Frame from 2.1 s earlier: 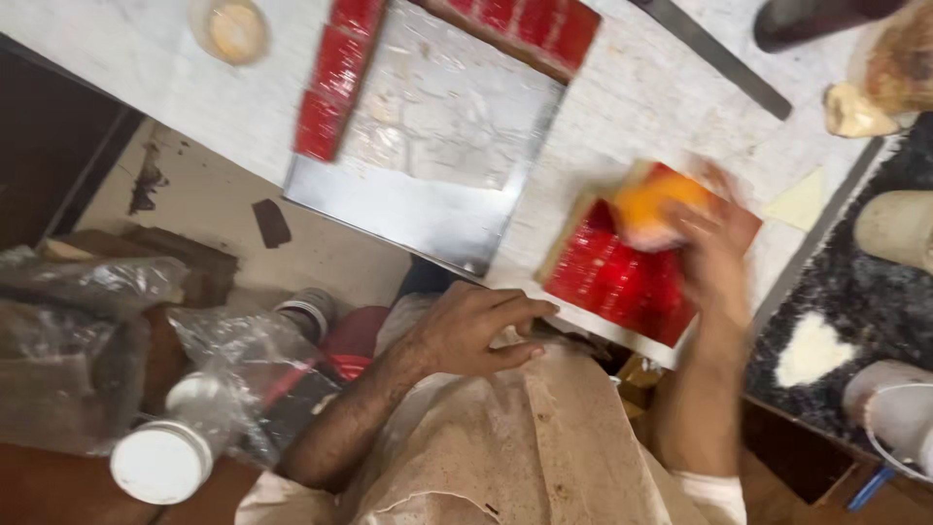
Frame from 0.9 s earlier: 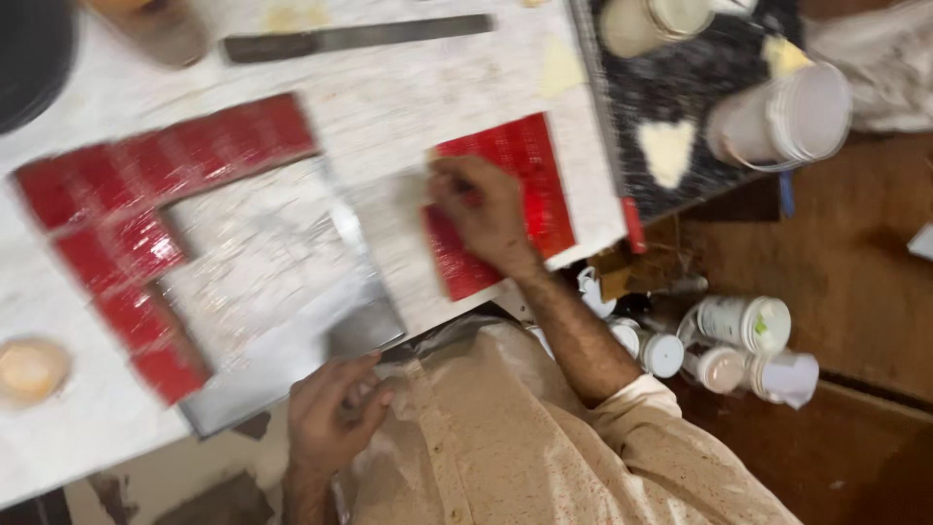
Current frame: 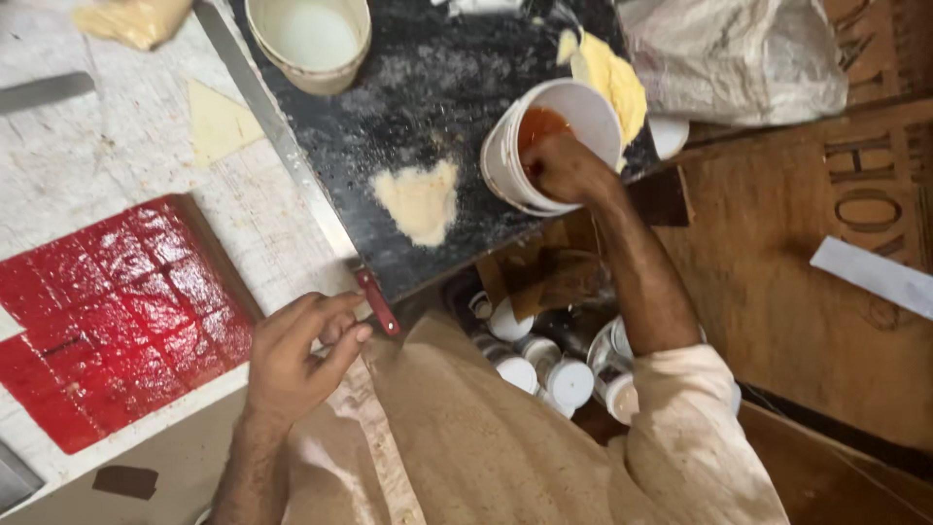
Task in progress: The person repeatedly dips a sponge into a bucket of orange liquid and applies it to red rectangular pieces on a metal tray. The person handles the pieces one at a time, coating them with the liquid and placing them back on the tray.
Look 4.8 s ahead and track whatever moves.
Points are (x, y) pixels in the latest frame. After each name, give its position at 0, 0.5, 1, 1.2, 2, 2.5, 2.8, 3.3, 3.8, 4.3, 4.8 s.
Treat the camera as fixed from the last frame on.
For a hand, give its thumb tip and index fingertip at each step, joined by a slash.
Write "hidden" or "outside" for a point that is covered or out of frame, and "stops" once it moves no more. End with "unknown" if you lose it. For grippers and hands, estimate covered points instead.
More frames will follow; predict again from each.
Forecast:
white plastic syrup bucket: (551, 146) (551, 146) (551, 146) (551, 146) (551, 146) (559, 154) (567, 144) (569, 137) stops
red-topped sponge cake piece: (17, 284) (17, 284) (17, 284) (17, 284) (17, 284) (17, 284) (17, 284) (17, 284) (17, 284) outside outside
left hand: (362, 326)/(355, 299) (349, 256)/(352, 246) (458, 274)/(439, 229) (507, 278)/(494, 207) (489, 224)/(435, 160) (458, 184)/(446, 169) (442, 202)/(449, 163) (417, 294)/(403, 226) outside outside outside
right hand: (539, 178)/(526, 169) (615, 130)/(606, 120) (604, 141)/(578, 124) (584, 157)/(562, 133) (575, 156)/(566, 141) (576, 167)/(564, 146) (564, 164)/(566, 143) (561, 174)/(576, 155) (359, 227)/(383, 195) outside outside

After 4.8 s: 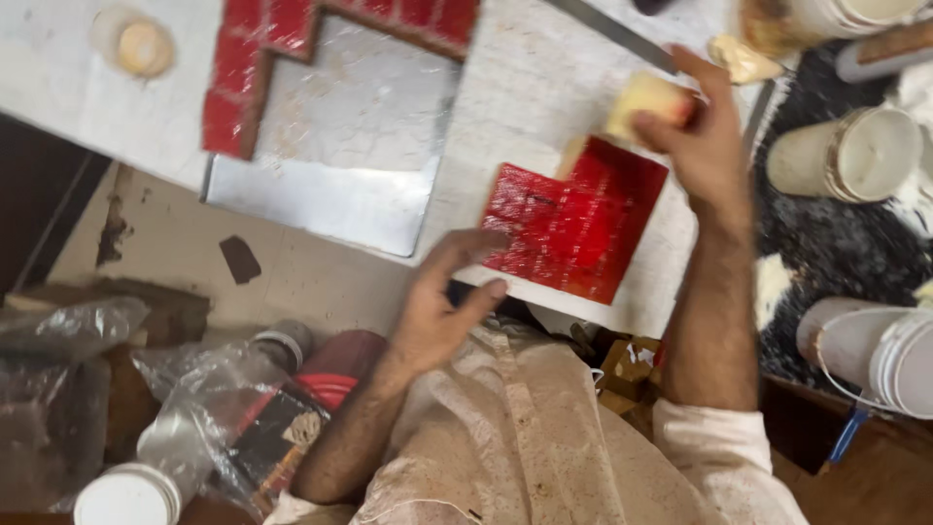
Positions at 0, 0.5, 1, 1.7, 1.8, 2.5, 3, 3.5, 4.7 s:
white plastic syrup bucket: (872, 354) (872, 354) (849, 372) (847, 372) (850, 373) (850, 365) (849, 357) (860, 359) (860, 359)
red-topped sponge cake piece: (652, 111) outside (855, 367) (930, 397) (897, 381) (929, 394) outside outside outside
left hand: (512, 286)/(509, 240) (927, 429)/(894, 372) (895, 421)/(904, 357) (889, 417)/(902, 355) (890, 418)/(902, 356) (895, 415)/(903, 353) (923, 414)/(893, 354) (888, 412)/(878, 380) (787, 390)/(790, 364)
right hand: (646, 123)/(684, 59) outside (871, 384)/(911, 370) outside outside outside outside outside outside

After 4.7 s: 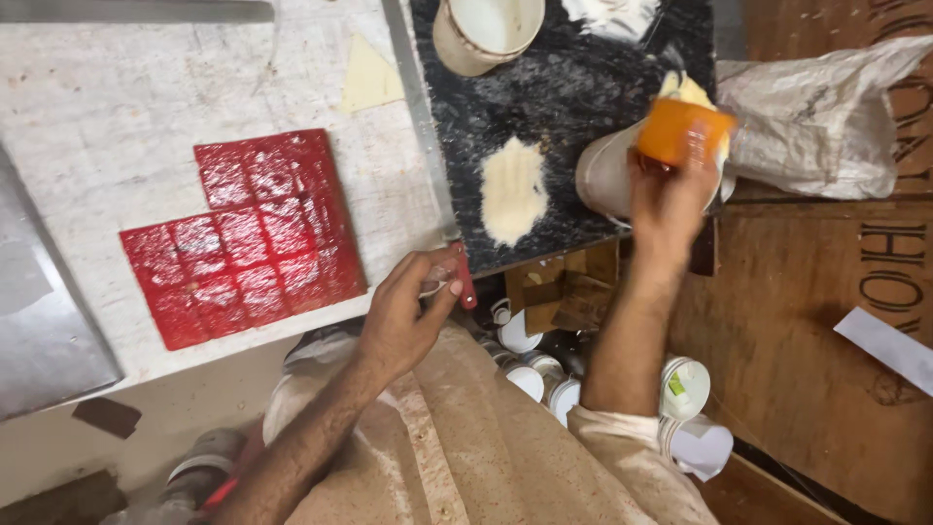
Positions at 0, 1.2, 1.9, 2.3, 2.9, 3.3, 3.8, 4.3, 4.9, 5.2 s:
white plastic syrup bucket: (620, 175) (620, 175) (620, 175) (620, 175) (620, 175) (620, 175) (642, 181) (639, 195) (643, 189) (647, 188)
red-topped sponge cake piece: (684, 133) (539, 115) (102, 237) (27, 198) outside outside hidden hidden hidden hidden
red-topped sponge cake piece: (150, 258) (150, 258) (150, 258) (150, 258) (178, 243) (199, 231) (734, 178) (637, 192) (642, 181) (628, 188)
left hand: (456, 286)/(452, 257) (349, 326)/(341, 290) outside outside outside (215, 372)/(200, 334) (660, 213)/(617, 167) (641, 232)/(625, 171) (636, 234)/(615, 173) (633, 237)/(612, 178)
right hand: (682, 130)/(671, 116) (527, 116)/(542, 116) outside outside (65, 268)/(112, 235) (200, 259)/(169, 177) (734, 175)/(740, 150) (638, 189)/(640, 176) (643, 191)/(659, 157) (623, 198)/(640, 176)

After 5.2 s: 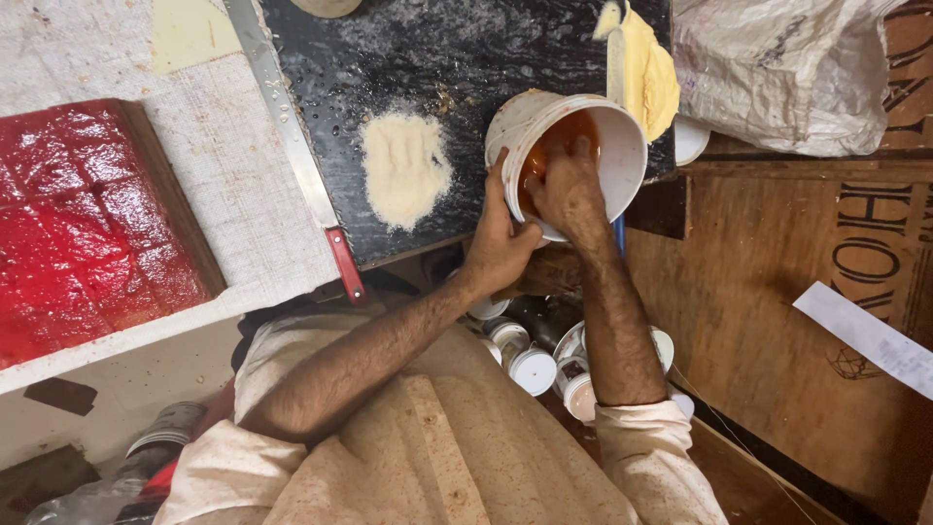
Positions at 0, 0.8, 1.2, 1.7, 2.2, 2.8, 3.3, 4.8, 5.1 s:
white plastic syrup bucket: (566, 163) (550, 135) (571, 132) stops
red-topped sponge cake piece: (539, 163) (601, 135) (615, 115) (626, 125) (613, 121) (451, 96) (443, 102) outside outside
left hand: (529, 230)/(503, 154) (549, 198)/(502, 134) (504, 229)/(495, 194) (415, 292)/(413, 255) (293, 319)/(294, 280) (221, 326)/(215, 291) (233, 315)/(231, 279) outside outside
right hand: (530, 177)/(555, 149) (662, 130)/(605, 95) (670, 116)/(625, 77) (680, 123)/(620, 97) (652, 117)/(615, 97) (411, 95)/(436, 94) (385, 98)/(445, 85) outside outside

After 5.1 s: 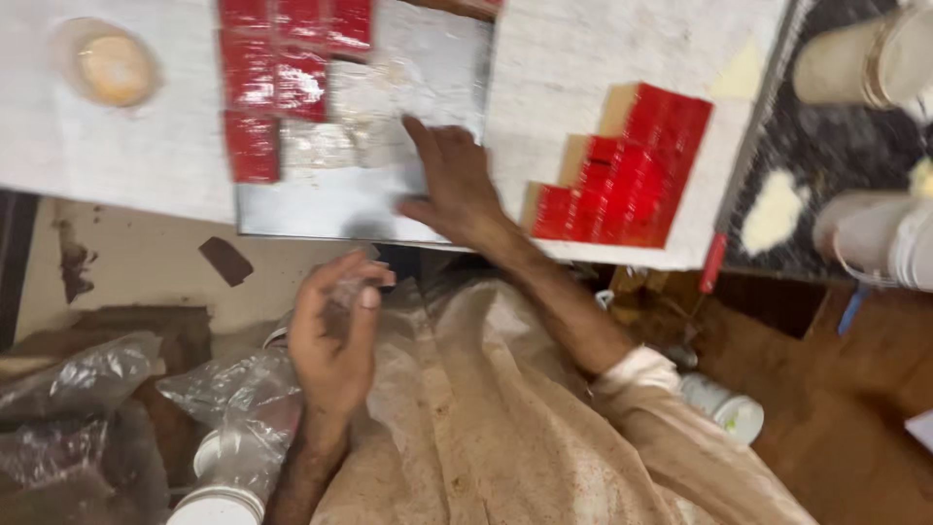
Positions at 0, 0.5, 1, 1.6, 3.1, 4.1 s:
white plastic syrup bucket: (879, 238) (879, 238) (911, 248) (870, 262) (868, 246) (910, 244)
red-topped sponge cake piece: (550, 211) (702, 224) outside (925, 266) outside outside
left hand: (382, 291)/(370, 258) (720, 332)/(729, 300) outside (932, 306)/outside outside/(928, 245) outside
right hand: (414, 212)/(430, 130) (724, 255)/(740, 189) outside outside outside outside

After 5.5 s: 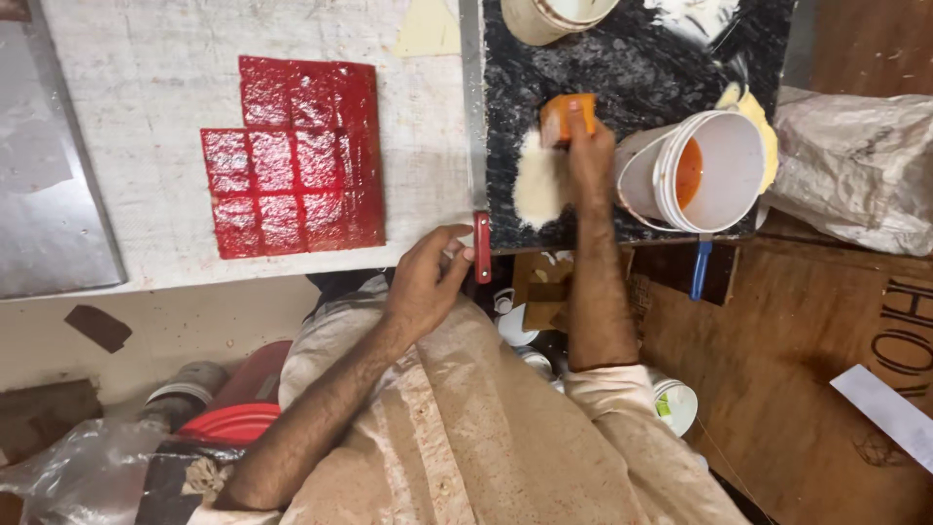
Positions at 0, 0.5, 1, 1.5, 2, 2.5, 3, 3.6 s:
red-topped sponge cake piece: (567, 118) (549, 130) (541, 140) (106, 187) outside outside stops
left hand: (473, 255)/(468, 231) (479, 256)/(477, 237) (379, 253)/(379, 228) outside outside outside (49, 307)/(49, 284) (254, 309)/(253, 288)
right hand: (566, 115)/(576, 117) (551, 124)/(590, 117) (531, 136)/(566, 122) (66, 198)/(71, 125) outside (63, 159)/(98, 111) (223, 183)/(228, 143) (216, 148)/(232, 139)

